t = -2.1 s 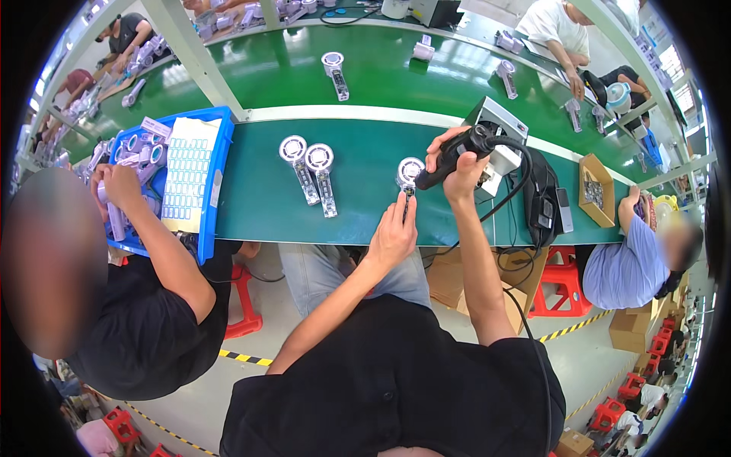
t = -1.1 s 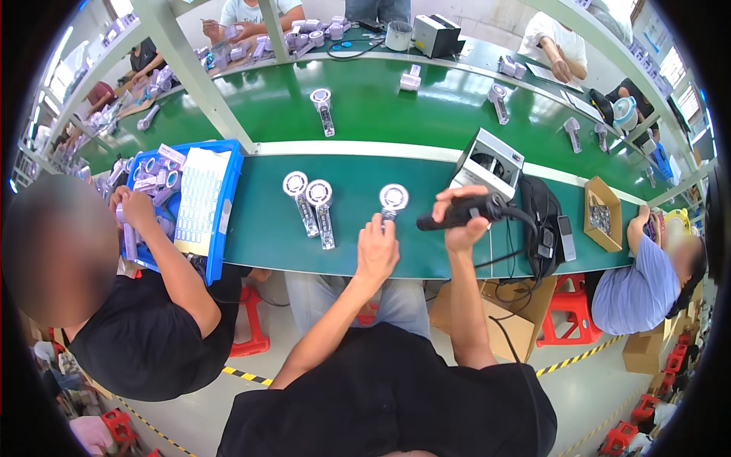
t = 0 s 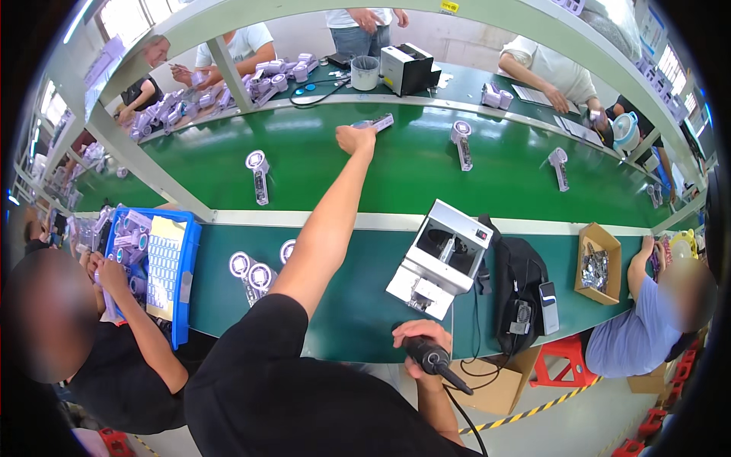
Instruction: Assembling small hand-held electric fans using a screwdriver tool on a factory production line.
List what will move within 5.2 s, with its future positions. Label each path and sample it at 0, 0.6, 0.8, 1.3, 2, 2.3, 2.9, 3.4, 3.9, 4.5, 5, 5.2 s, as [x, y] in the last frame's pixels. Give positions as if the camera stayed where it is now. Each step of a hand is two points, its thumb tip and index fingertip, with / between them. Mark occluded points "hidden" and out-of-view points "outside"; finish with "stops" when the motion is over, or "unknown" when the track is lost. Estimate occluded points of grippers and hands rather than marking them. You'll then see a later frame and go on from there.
black electric screwdriver: [425, 351] [442, 352] [456, 364] [459, 275] [440, 261] [391, 258] [370, 258] [370, 265] [463, 274] [451, 267] [351, 260] [350, 256]
lilac hand-held fan with blue centre: [372, 125] [347, 244] [351, 274] [344, 282] [350, 275] stops
left hand: [370, 130]/[343, 134] [330, 238]/[347, 211] [336, 260]/[368, 244] [359, 318]/[360, 292] [372, 318]/[361, 286] [372, 318]/[362, 285] [371, 320]/[362, 286] stops
right hand: [410, 380]/[408, 331] [449, 379]/[443, 324] [475, 391]/[465, 333] [490, 282]/[459, 240] [494, 246]/[439, 228] [425, 269]/[390, 229] [386, 276]/[368, 236] [381, 283]/[366, 240] [514, 287]/[472, 235] [515, 262]/[456, 231] [375, 274]/[347, 229] [371, 273]/[344, 231]

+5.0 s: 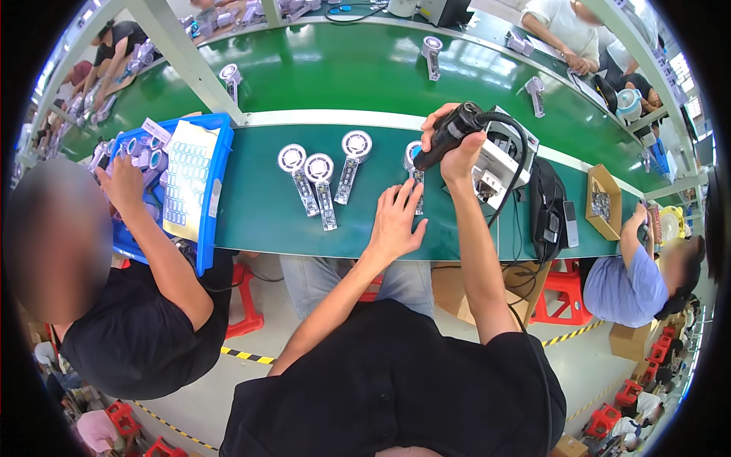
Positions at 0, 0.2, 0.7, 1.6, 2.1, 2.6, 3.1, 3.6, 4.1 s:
black electric screwdriver: [448, 136] [445, 134] [447, 141] [527, 152] [489, 178] [484, 179] [476, 186] [507, 199] [544, 160]
lilac hand-held fan: [352, 162] [352, 162] [352, 162] [352, 162] [352, 162] [352, 162] [352, 162] [351, 152] [323, 148]
left hand: [421, 221]/[421, 185] [421, 221]/[419, 185] [418, 222]/[420, 186] [418, 220]/[429, 200] [416, 219]/[427, 203] unknown
right hand: [486, 142]/[434, 114] [480, 141]/[428, 116] [482, 154]/[434, 123] [576, 147]/[527, 126] [537, 191]/[482, 153] [530, 193]/[475, 156] [513, 205]/[465, 168] [545, 220]/[504, 174] [583, 181]/[533, 134]

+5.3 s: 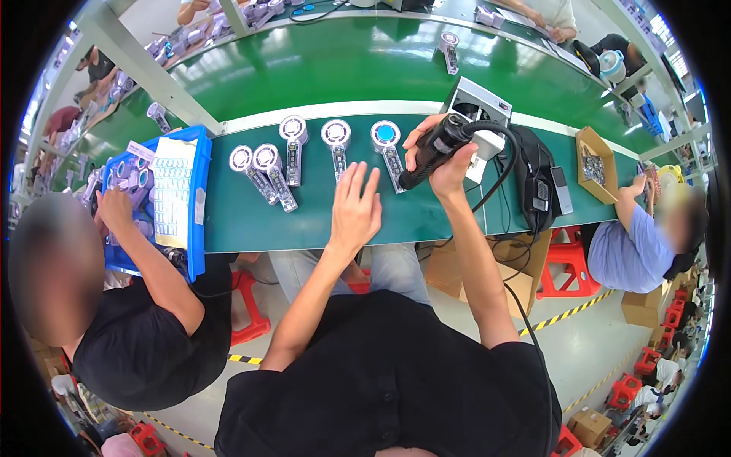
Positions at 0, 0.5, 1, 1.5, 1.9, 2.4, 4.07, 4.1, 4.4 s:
black electric screwdriver: [436, 150] [430, 154] [422, 165] [487, 184] [493, 201] [519, 185] [435, 134] stops
lilac hand-held fan with blue centre: [389, 151] [390, 150] [391, 151] [381, 96] [333, 56] stops
lilac hand-held fan: [449, 50] [449, 50] [449, 50] [449, 50] [438, 36] [421, 83] [386, 170] stops
left hand: [371, 196]/[372, 169] [391, 201]/[398, 175] [388, 200]/[395, 181] [392, 129]/[394, 118] [426, 72]/[426, 59] [401, 121]/[405, 97] [397, 211]/[396, 179] stops
right hand: [480, 152]/[419, 126] [472, 161]/[413, 133] [454, 186]/[402, 156] [521, 201]/[480, 162] [521, 228]/[481, 185] [566, 206]/[516, 165] [488, 143]/[425, 113] stops

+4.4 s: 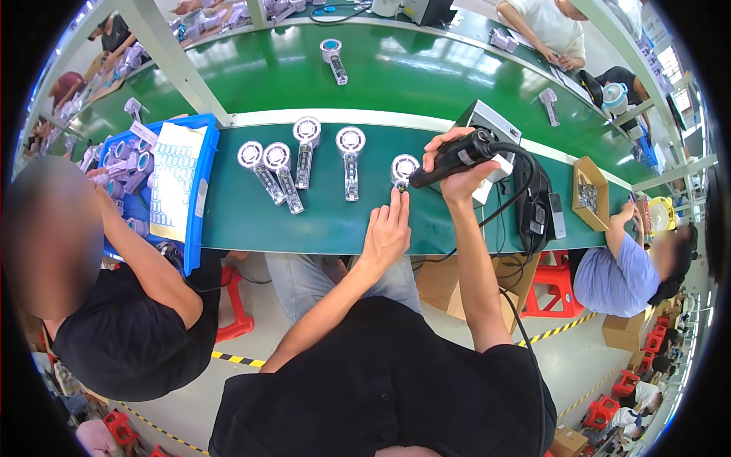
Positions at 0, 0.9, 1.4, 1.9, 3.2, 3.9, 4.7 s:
black electric screwdriver: [453, 158] [446, 156] [522, 157] [507, 146] [419, 150] [518, 165] [496, 158]
left hand: [401, 225]/[403, 192] [403, 226]/[404, 194] [395, 237]/[404, 198] [338, 194]/[386, 182] [325, 201]/[392, 195] [398, 235]/[406, 211] [405, 214]/[415, 200]
right hand: [501, 172]/[445, 136] [489, 170]/[432, 143] [571, 169]/[518, 130] [558, 128]/[508, 113] [463, 155]/[401, 137] [574, 182]/[518, 132] [552, 150]/[497, 129]

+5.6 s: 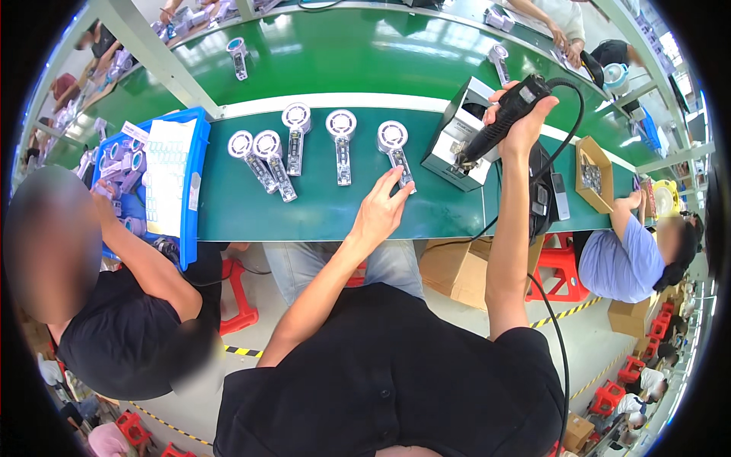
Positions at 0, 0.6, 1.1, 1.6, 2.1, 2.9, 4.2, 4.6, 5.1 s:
black electric screwdriver: [503, 120] [469, 151] [464, 156] [459, 170] [505, 128] [494, 136] [439, 179] [497, 200] [516, 207]
lilac hand-held fan: [396, 152] [394, 152] [395, 152] [395, 153] [396, 153] [396, 153] [398, 151] [382, 88] [333, 44]
lilac hand-held fan: [499, 62] [499, 62] [499, 62] [499, 62] [499, 62] [499, 62] [499, 62] [499, 62] [509, 45]
left hand: [402, 197]/[411, 184] [402, 198]/[411, 183] [402, 198]/[411, 184] [403, 198]/[411, 184] [404, 199]/[411, 177] [405, 200]/[408, 174] [403, 198]/[407, 175] [393, 123]/[400, 107] [441, 68]/[440, 54]
right hand: [559, 103]/[505, 87] [529, 155]/[466, 125] [518, 167]/[456, 132] [509, 193]/[449, 153] [558, 132]/[494, 103] [552, 127]/[491, 109] [477, 205]/[421, 166] [539, 220]/[505, 176] [535, 213]/[511, 186]

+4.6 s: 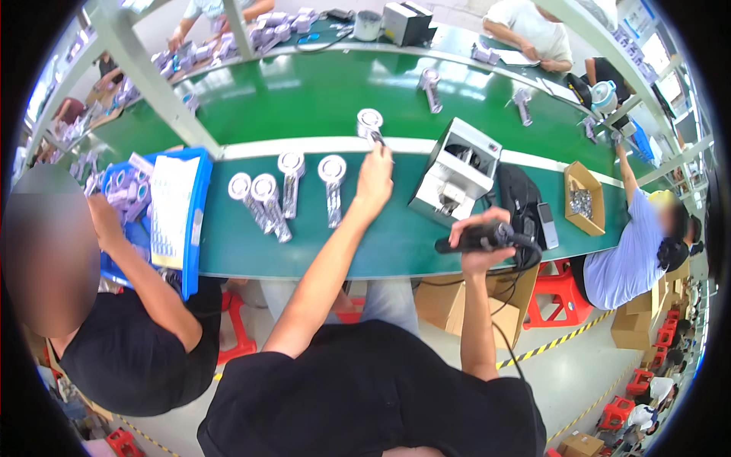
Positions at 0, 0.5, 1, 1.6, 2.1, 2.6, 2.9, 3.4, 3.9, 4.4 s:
black electric screwdriver: [476, 239] [498, 242] [498, 240] [526, 203] [482, 165] [460, 180] [441, 181] [433, 189] [450, 181] [483, 168]
lilac hand-held fan: [372, 130] [326, 87] stops
lilac hand-held fan: [431, 87] [438, 85] [390, 139] [356, 183] [392, 214] [390, 214] [389, 213] [389, 213] [388, 213] hidden
left hand: [380, 166]/[386, 151] [426, 109]/[426, 95] [370, 163]/[371, 155] [355, 209]/[359, 191] [395, 249]/[390, 221] stops
right hand: [517, 254]/[484, 214] [515, 246]/[493, 222] [480, 225]/[501, 220] [513, 182]/[568, 172] [464, 145]/[517, 117] [442, 158]/[500, 130] [420, 166]/[479, 136] [404, 180]/[452, 148] [426, 168]/[479, 139] [465, 143]/[517, 117]

